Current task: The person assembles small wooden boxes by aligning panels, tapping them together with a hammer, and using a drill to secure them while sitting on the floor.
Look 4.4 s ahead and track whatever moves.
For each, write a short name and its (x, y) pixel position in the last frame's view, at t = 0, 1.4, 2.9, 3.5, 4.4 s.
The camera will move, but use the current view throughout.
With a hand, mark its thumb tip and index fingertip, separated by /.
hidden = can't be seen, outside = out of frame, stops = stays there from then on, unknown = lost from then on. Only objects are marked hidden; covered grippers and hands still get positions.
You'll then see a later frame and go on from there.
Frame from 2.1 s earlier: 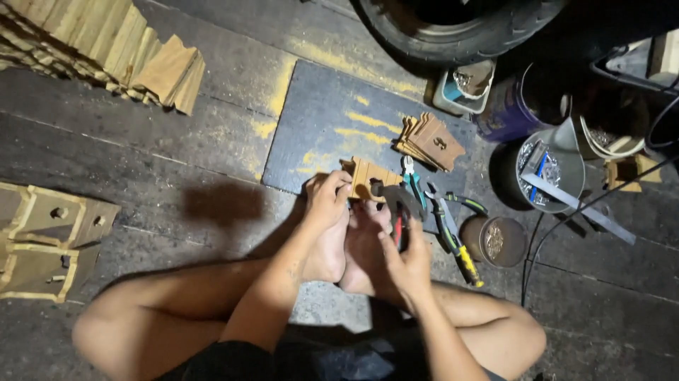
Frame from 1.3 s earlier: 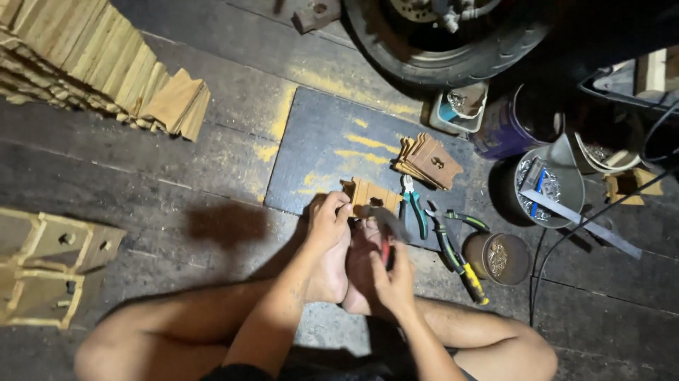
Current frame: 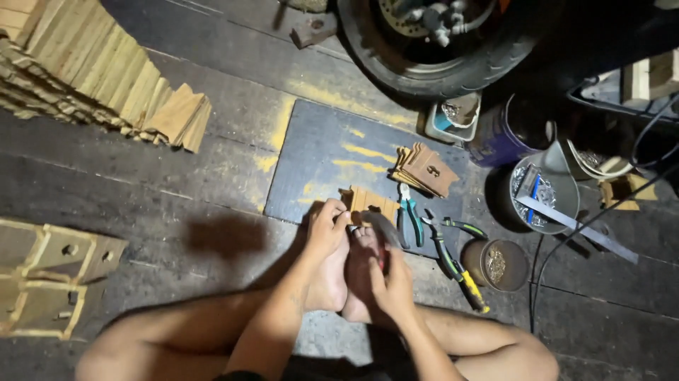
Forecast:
claw hammer with red and black handle: (383, 239) (390, 245) (417, 298) stops
left hand: (345, 214)/(344, 210) (346, 207)/(345, 202) (356, 219)/(353, 189) (378, 205)/(351, 174) (366, 200)/(353, 170)
right hand: (375, 261)/(379, 255) (379, 262)/(384, 263) (503, 262)/(500, 256) (490, 261)/(490, 258) (513, 254)/(521, 258)

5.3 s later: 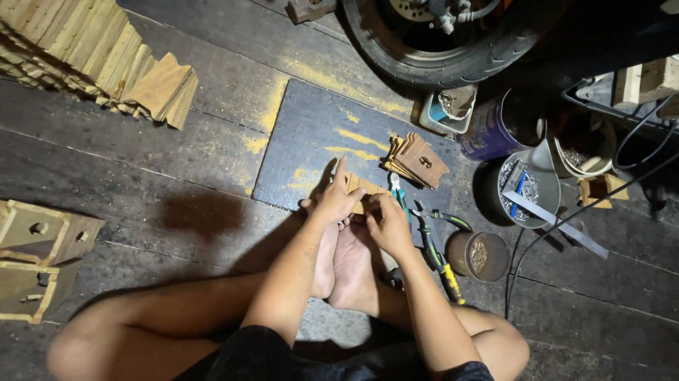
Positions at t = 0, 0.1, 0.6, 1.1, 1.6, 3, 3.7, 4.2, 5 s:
claw hammer with red and black handle: (396, 279) (396, 279) (396, 279) (408, 286) (412, 252) (378, 236) (378, 232) (390, 239) (373, 228)
right hand: (368, 216)/(370, 203) (367, 216)/(368, 204) (362, 215)/(364, 198) (400, 289)/(407, 289) (399, 272)/(412, 261) (372, 252)/(380, 242) (370, 252)/(379, 234) (384, 255)/(388, 250) (380, 254)/(377, 239)

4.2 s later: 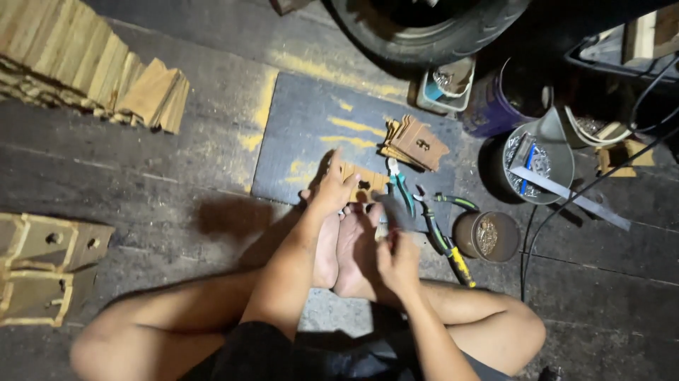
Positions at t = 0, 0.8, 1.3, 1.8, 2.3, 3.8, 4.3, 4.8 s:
claw hammer with red and black handle: (392, 225) (374, 216) (378, 216) (434, 267) (419, 271) stops
small wooden box with keyhole cutouts: (362, 184) (362, 184) (363, 184) (358, 183) (367, 167) (359, 186) stops
left hand: (361, 175)/(341, 149) (359, 174)/(343, 149) (362, 174)/(346, 147) (363, 189)/(363, 134) (378, 175)/(363, 126) (357, 212)/(356, 170) (355, 211)/(356, 171) (352, 209)/(358, 171)
right hand: (384, 242)/(388, 237) (380, 241)/(377, 227) (382, 242)/(381, 223) (430, 275)/(435, 269) (476, 243)/(480, 239) (491, 239)/(498, 230) (367, 203)/(375, 198) (367, 204)/(371, 196)

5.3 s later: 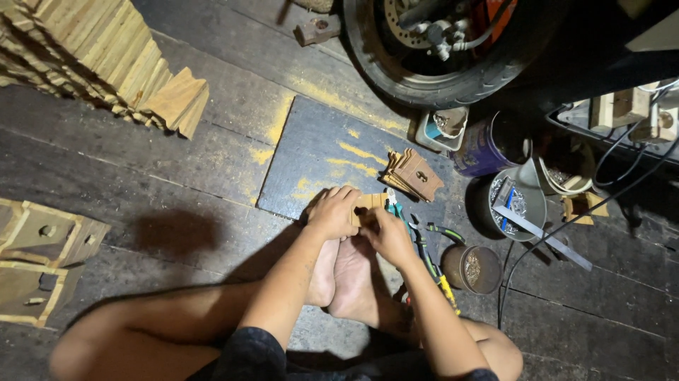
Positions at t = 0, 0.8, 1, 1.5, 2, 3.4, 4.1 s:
claw hammer with red and black handle: (408, 300) (397, 269) (398, 251) (386, 247) (379, 241) (409, 283) hidden
small wooden box with keyhole cutouts: (363, 210) (364, 210) (363, 211) (363, 208) (364, 207) (365, 208) (414, 312)
left hand: (356, 232)/(362, 196) (360, 233)/(361, 194) (349, 224)/(360, 196) (346, 229)/(354, 199) (351, 227)/(354, 198) (363, 237)/(362, 194) (407, 340)/(407, 272)
right hand: (359, 233)/(365, 218) (390, 281)/(398, 262) (390, 270)/(404, 243) (381, 261)/(388, 250) (372, 259)/(382, 244) (404, 296)/(413, 267) (410, 329)/(429, 273)

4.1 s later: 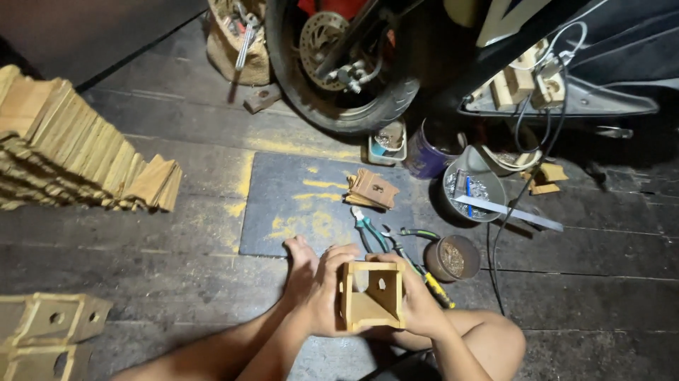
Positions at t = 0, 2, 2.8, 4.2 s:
small wooden box with keyhole cutouts: (371, 295) outside stops
brown wooden panel with keyhole: (377, 188) (366, 184) (369, 182) (357, 230)
light grooved wooden panel: (149, 180) (149, 180) (151, 174) (320, 245)
left hand: (375, 324)/(352, 260) (41, 308)/outside (174, 198)/(157, 179) (318, 257)/(311, 249)
right hand: (370, 310)/(378, 258) (368, 209)/(369, 167) (371, 206)/(377, 171) (353, 255)/(368, 216)

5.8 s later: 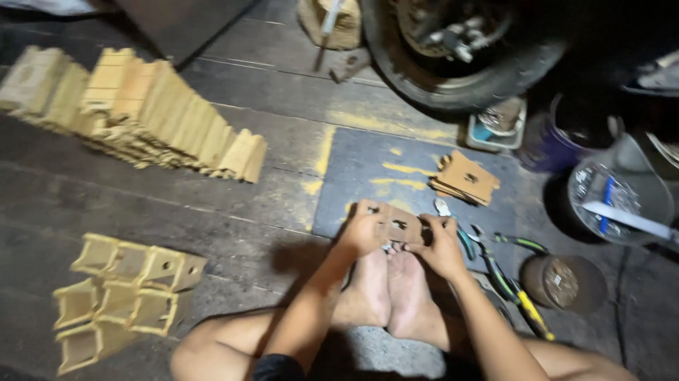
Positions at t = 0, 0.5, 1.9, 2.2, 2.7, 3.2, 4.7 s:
light grooved wooden panel: (370, 217) (383, 207) hidden hidden hidden hidden hidden
left hand: (389, 240)/(387, 223) (399, 243)/(408, 211) (400, 250)/(402, 214) stops
right hand: (406, 251)/(418, 216) (413, 243)/(418, 234) (563, 277)/(567, 271) (552, 283)/(552, 277) (556, 279)/(557, 278) (554, 277)/(561, 267) (416, 239)/(424, 243)

